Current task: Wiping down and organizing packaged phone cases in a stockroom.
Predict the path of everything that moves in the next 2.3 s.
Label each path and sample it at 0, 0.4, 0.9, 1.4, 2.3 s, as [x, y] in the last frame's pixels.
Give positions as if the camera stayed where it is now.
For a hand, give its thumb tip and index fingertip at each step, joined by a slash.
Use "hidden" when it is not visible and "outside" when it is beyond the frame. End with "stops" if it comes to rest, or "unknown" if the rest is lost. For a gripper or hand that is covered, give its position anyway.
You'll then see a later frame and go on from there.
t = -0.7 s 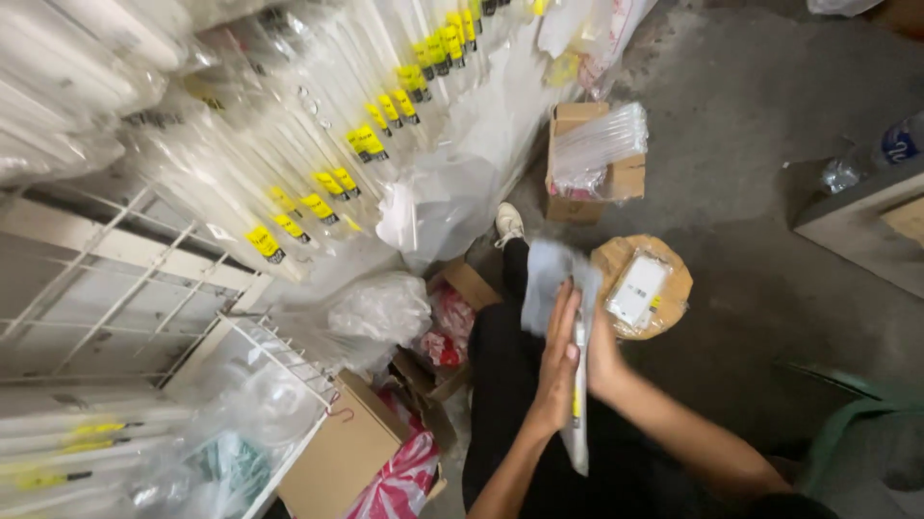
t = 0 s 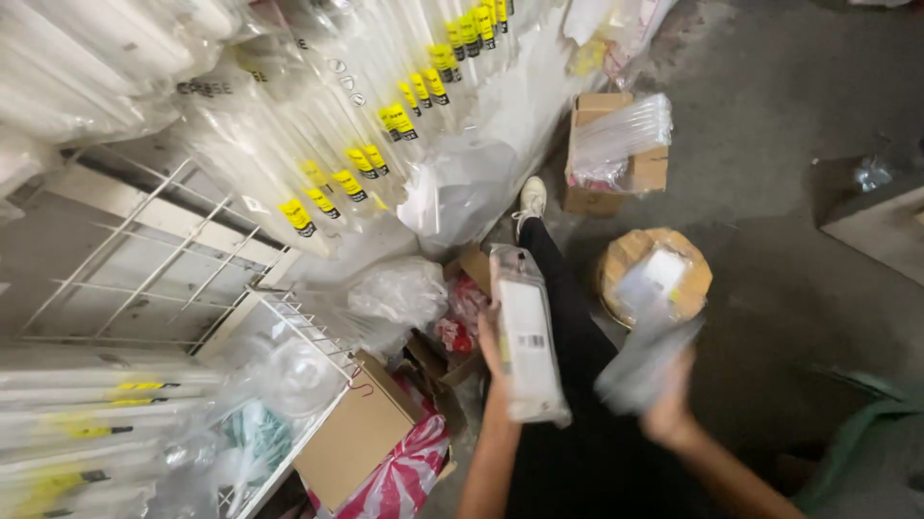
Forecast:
white phone case in clear packaging: [528, 339] [542, 337] [554, 346] [561, 367] [534, 340]
gray-blue wiping cloth: [645, 353] [538, 374] [559, 329] [561, 274] [511, 365]
left hand: [495, 299]/[514, 271] [508, 315]/[528, 261] [517, 316]/[529, 274] [536, 319]/[548, 307] [520, 321]/[532, 306]
right hand: [616, 364]/[633, 309] [528, 376]/[546, 310] [539, 364]/[555, 322] [549, 309]/[558, 266] [511, 410]/[496, 370]

